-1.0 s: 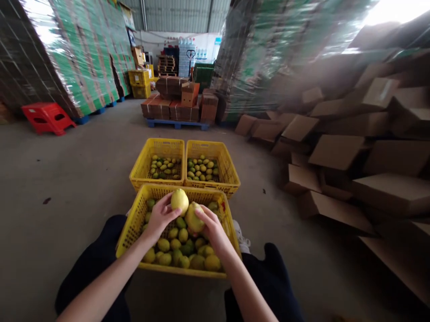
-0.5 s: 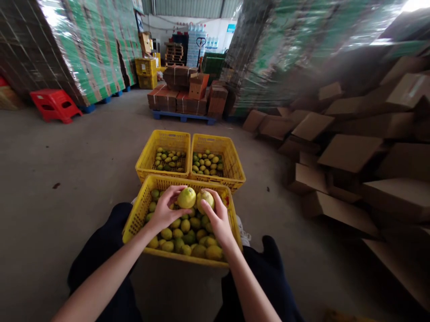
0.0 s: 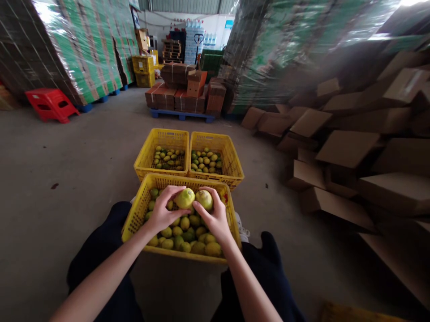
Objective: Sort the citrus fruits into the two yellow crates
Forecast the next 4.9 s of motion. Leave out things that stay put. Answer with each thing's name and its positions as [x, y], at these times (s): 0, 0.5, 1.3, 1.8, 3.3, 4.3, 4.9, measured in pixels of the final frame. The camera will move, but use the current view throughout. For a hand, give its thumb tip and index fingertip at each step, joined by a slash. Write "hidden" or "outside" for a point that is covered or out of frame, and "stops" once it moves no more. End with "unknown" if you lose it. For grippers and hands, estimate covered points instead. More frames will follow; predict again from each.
yellow lemon: [185, 199] [185, 197] [196, 207] [194, 205] [193, 204] [172, 198] [171, 198]
yellow-green lemon: [204, 200] [203, 200] [211, 206] [209, 203] [209, 203] [202, 202] [206, 208]
left hand: [189, 211]/[185, 189] [188, 208]/[185, 188] [197, 215]/[200, 198] [195, 215]/[196, 197] [191, 212]/[195, 196] [171, 185]/[180, 187] [164, 185]/[174, 187]
right hand: [194, 202]/[200, 191] [188, 206]/[198, 191] [204, 203]/[205, 198] [202, 208]/[202, 197] [199, 208]/[203, 195] [205, 189]/[203, 191] [207, 195]/[204, 198]

